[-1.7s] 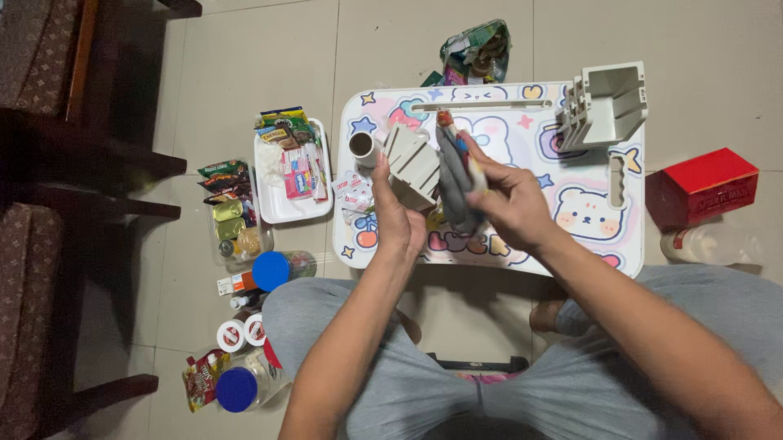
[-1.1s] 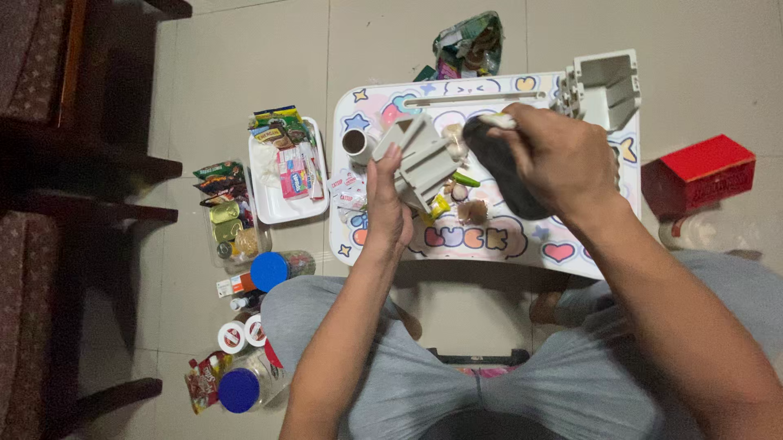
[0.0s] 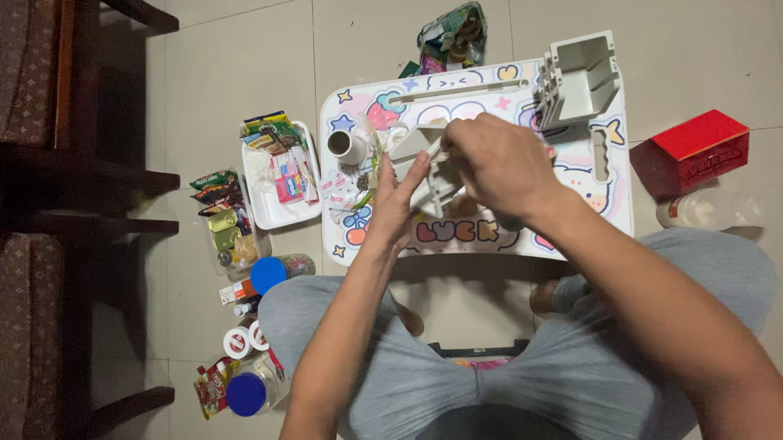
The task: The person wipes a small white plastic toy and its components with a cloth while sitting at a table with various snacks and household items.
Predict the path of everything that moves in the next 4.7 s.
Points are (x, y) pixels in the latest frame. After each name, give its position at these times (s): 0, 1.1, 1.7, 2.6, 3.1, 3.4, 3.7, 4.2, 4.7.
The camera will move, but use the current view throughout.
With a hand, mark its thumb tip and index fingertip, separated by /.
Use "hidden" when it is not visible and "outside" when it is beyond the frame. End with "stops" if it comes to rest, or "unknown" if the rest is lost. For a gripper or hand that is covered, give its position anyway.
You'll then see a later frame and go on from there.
gray and yellow patterned cloth: (489, 165) (472, 179) (486, 187) (490, 185) (488, 191) (488, 154) (484, 130) (456, 133) (456, 129)
left hand: (419, 158)/(413, 144) (438, 173)/(420, 145) (439, 178)/(420, 152) (436, 177)/(423, 151) (445, 179)/(422, 153) (443, 176)/(433, 150) (435, 164)/(439, 148) (418, 160)/(421, 142) (420, 168)/(414, 144)
right hand: (449, 161)/(452, 143) (446, 165)/(452, 152) (461, 163)/(467, 155) (454, 161)/(459, 148) (448, 164)/(452, 154) (458, 151)/(465, 148) (457, 149)/(464, 145) (443, 176)/(436, 151) (439, 163)/(439, 144)

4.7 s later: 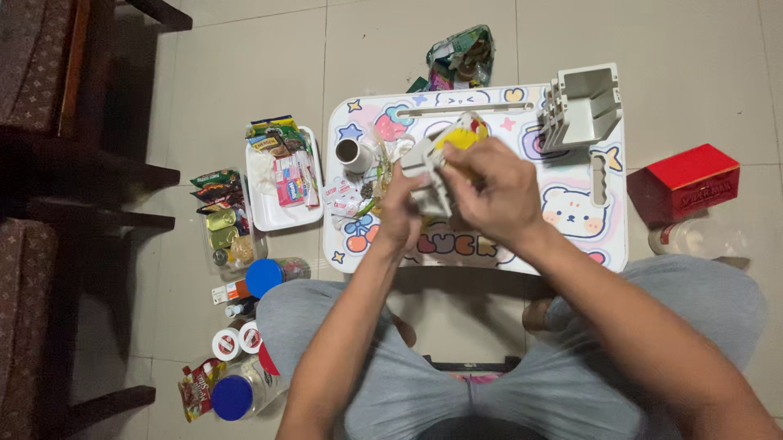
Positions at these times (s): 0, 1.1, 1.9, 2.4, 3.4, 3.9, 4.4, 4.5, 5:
gray and yellow patterned cloth: (465, 142) (465, 144) (469, 139) (467, 143) (480, 139) (470, 142) (459, 145) (463, 146) (511, 143)
left hand: (425, 177)/(421, 154) (445, 184)/(425, 157) (449, 180)/(423, 154) (451, 184)/(423, 154) (452, 180)/(431, 163) (447, 178)/(427, 165) (444, 183)/(424, 165) stops
right hand: (447, 173)/(448, 155) (459, 170)/(458, 163) (464, 161)/(462, 156) (460, 170)/(463, 161) (465, 166)/(460, 153) (462, 173)/(450, 156) (461, 180)/(447, 164) (466, 181)/(451, 162) (486, 148)/(486, 143)

